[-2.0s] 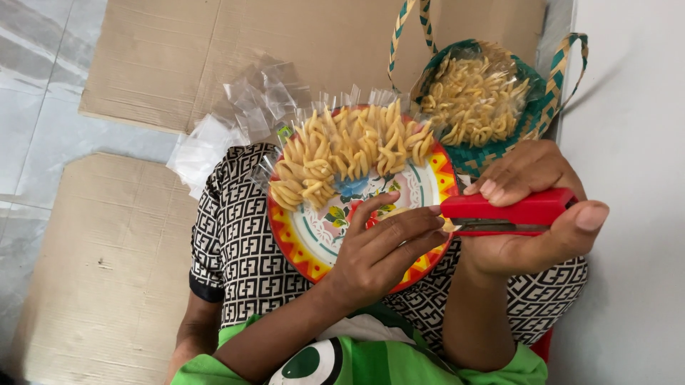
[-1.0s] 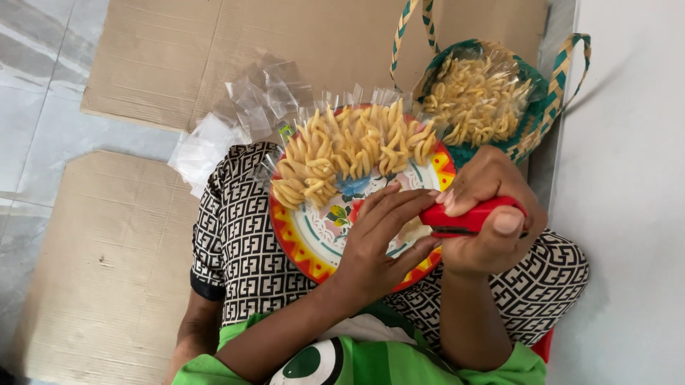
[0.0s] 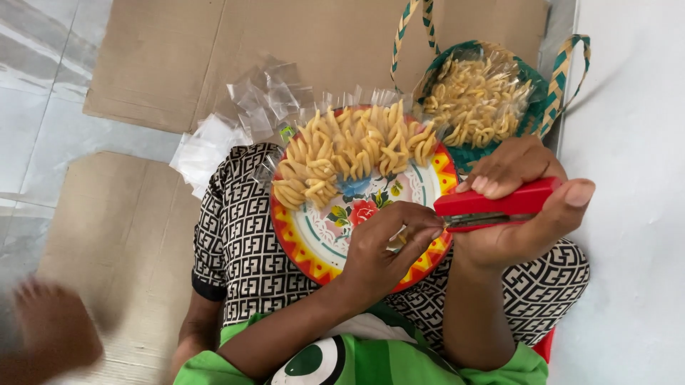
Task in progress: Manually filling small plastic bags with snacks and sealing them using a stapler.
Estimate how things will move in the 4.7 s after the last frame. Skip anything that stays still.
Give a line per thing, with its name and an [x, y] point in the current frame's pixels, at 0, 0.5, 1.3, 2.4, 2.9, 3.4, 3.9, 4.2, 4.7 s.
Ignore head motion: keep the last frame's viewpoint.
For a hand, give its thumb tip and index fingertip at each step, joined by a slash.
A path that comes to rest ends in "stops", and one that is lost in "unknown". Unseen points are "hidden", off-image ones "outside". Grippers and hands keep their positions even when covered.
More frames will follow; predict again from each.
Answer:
red stapler: [496, 204] [506, 205] [500, 211] [479, 218] [485, 217] [519, 196] [522, 205] [488, 209] [487, 214]
small clear snack bag: [407, 235] [415, 230] [415, 235] [418, 229] [419, 228] [429, 223] [425, 219] [415, 228] [413, 232]
left hand: [435, 233]/[432, 225] [433, 231]/[434, 221] [438, 238]/[435, 227] [441, 238]/[434, 205] [442, 238]/[434, 206] [429, 223]/[432, 214] stops
right hand: [584, 202]/[506, 192] [600, 214]/[508, 185] [584, 212]/[503, 198] [543, 214]/[475, 212] [547, 215]/[481, 209] [623, 193]/[531, 180] [619, 227]/[532, 186] [561, 219]/[488, 195] [566, 224]/[491, 205]

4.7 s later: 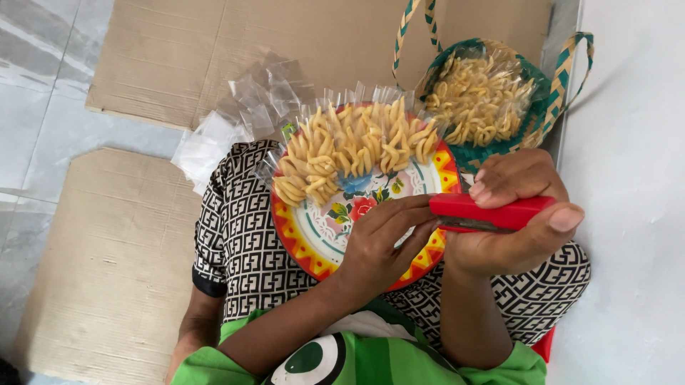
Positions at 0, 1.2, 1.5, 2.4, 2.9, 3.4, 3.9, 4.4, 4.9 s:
red stapler: [490, 213] [462, 223] [467, 209] [473, 187] [543, 167] [549, 134] [471, 108] [458, 115] [494, 148]
small clear snack bag: [415, 231] [415, 226] [417, 220] [431, 209] [488, 160] [515, 121] [442, 93] [432, 94] [430, 99]
left hand: [433, 226]/[434, 212] [423, 232]/[420, 203] [426, 229]/[425, 190] [415, 212]/[425, 190] [344, 168]/[354, 147] [190, 151]/[194, 139] [230, 158]/[224, 150] stops
right hand: [571, 224]/[494, 204] [468, 221]/[428, 220] [507, 196]/[451, 205] [436, 203]/[438, 183] [499, 167]/[506, 160] [523, 125]/[528, 125] [454, 105]/[456, 103] [438, 106]/[446, 108] [519, 101]/[510, 106]

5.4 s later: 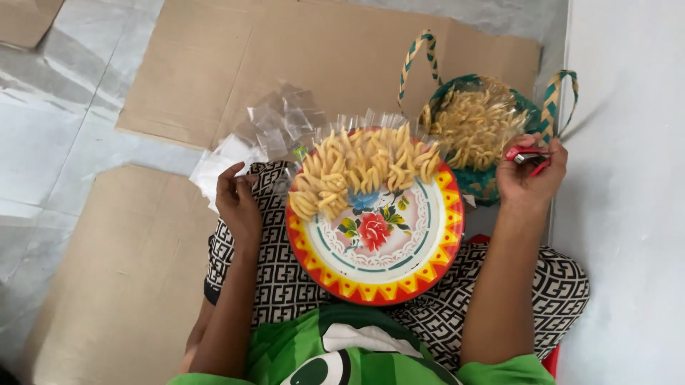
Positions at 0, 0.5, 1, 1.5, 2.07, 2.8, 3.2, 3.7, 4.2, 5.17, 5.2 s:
red stapler: [529, 158] [516, 161] [526, 161] [486, 199] [485, 201] [470, 183] [463, 183] [459, 182] [454, 183] [591, 216] [590, 218]
small clear snack bag: [333, 200] [332, 203] [353, 207] [422, 217] [441, 231] [416, 215] [414, 207] [406, 205] [411, 212] [444, 223] [445, 223]
left hand: [242, 184]/[243, 164] [321, 193]/[305, 183] [342, 208]/[338, 202] [430, 222]/[434, 208] [431, 237]/[414, 217] [405, 196]/[379, 153] [415, 193]/[408, 184] [392, 182]/[392, 183] [384, 191]/[395, 195] [443, 237]/[446, 223] [444, 239]/[448, 224]
right hand: [555, 140]/[542, 136] [538, 142]/[537, 140] [528, 135]/[526, 127] [446, 217]/[447, 193] [450, 214]/[452, 203] [430, 185]/[440, 174] [428, 173]/[434, 173] [426, 172]/[430, 173] [422, 173]/[426, 173] [667, 251]/[595, 183] [662, 257]/[593, 186]

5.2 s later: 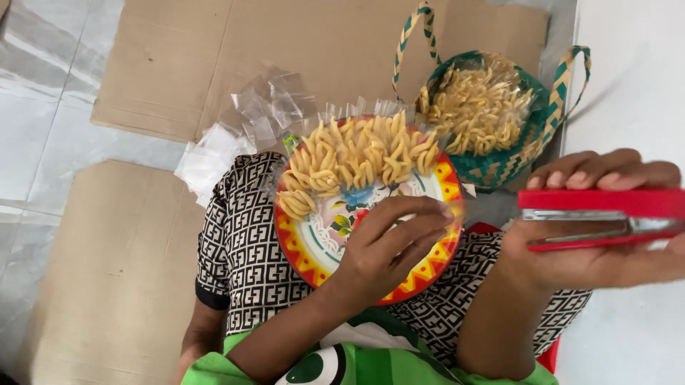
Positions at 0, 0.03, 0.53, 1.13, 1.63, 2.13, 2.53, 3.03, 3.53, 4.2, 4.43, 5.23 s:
red stapler: [601, 217] [601, 220] [592, 228] [585, 237] [571, 235] [486, 228] [481, 227] [483, 236] [488, 231] [525, 197] [525, 188] [509, 215]
small clear snack bag: [441, 219] [442, 219] [445, 238] [445, 246] [436, 247] [428, 231] [424, 228] [425, 234] [426, 230] [446, 225] [444, 226] [424, 230]
left hand: [440, 235]/[443, 221] [440, 237]/[445, 222] [458, 254]/[470, 237] [462, 263]/[477, 242] [460, 261]/[473, 242] [448, 244]/[444, 195] [443, 245]/[438, 209] [444, 240]/[439, 209] [443, 233]/[444, 208] [436, 224]/[443, 215] [434, 223]/[445, 213] [436, 227]/[438, 216]
right hand: outside/[607, 180] [682, 268]/[605, 184] [668, 291]/[604, 195] [647, 283]/[595, 200] [623, 255]/[577, 204] [465, 223]/[478, 205] [459, 220]/[466, 207] [454, 231]/[459, 213] [461, 215]/[466, 213] [546, 167]/[521, 179] [557, 162]/[522, 172] [548, 233]/[535, 184]

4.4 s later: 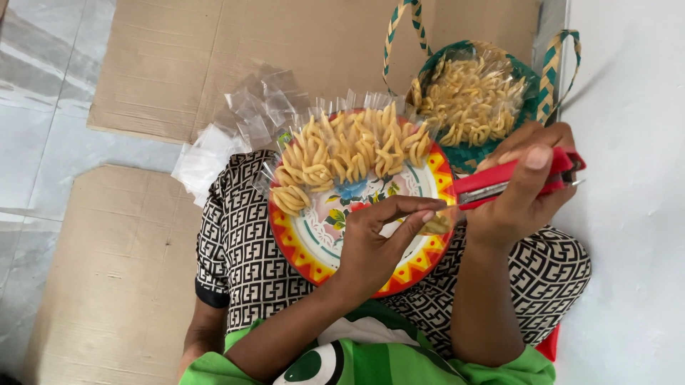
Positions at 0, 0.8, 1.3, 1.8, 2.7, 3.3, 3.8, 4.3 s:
red stapler: [516, 179] [498, 207] [495, 214] [495, 215] [463, 224] [448, 241] [444, 238] [493, 185]
small clear snack bag: [438, 220] [417, 225] [417, 224] [418, 216] [405, 231] [399, 235] [398, 228] [415, 217]
left hand: [427, 217]/[438, 207] [430, 221]/[431, 210] [432, 224]/[429, 211] [434, 231]/[426, 193] [431, 251]/[429, 209] [425, 236]/[424, 205] [418, 226]/[419, 199] [430, 225]/[435, 203]
right hand: [548, 151]/[513, 163] [536, 226]/[525, 175] [529, 228]/[517, 184] [522, 228]/[512, 183] [471, 229]/[451, 209] [429, 261]/[424, 219] [422, 266]/[423, 215] [561, 172]/[502, 161]

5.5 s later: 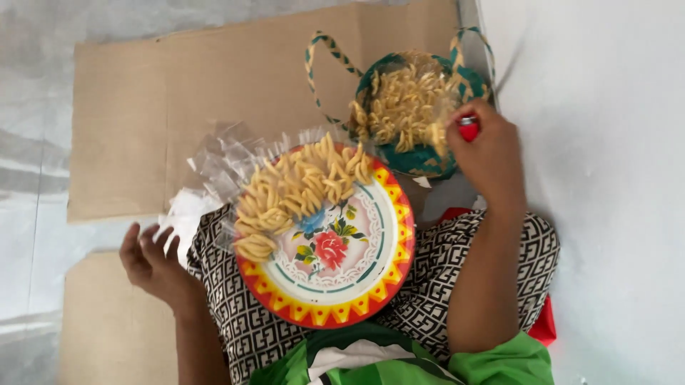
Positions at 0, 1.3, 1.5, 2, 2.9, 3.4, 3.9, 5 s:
red stapler: [468, 127] [388, 107] [400, 104] [426, 109] [550, 158] [466, 172] [395, 214] [400, 210]
small clear snack bag: [440, 135] [381, 125] [385, 121] [382, 127] hidden hidden hidden hidden
small clear snack bag: [274, 219] [274, 219] [274, 219] [274, 219] [288, 200] [326, 197] [362, 236] [364, 226]
left hand: [150, 237]/[138, 225] [192, 241]/[187, 229] [190, 242]/[185, 230] [184, 239]/[181, 226] [296, 196]/[284, 189] [303, 225]/[294, 223] [339, 268]/[328, 257] [339, 270]/[323, 251]
right hand: [453, 132]/[454, 123] [378, 107]/[386, 106] [389, 104]/[394, 99] [408, 107]/[407, 102] [573, 106]/[566, 94] [425, 174]/[423, 148] [365, 232]/[364, 222] [372, 228]/[368, 215]

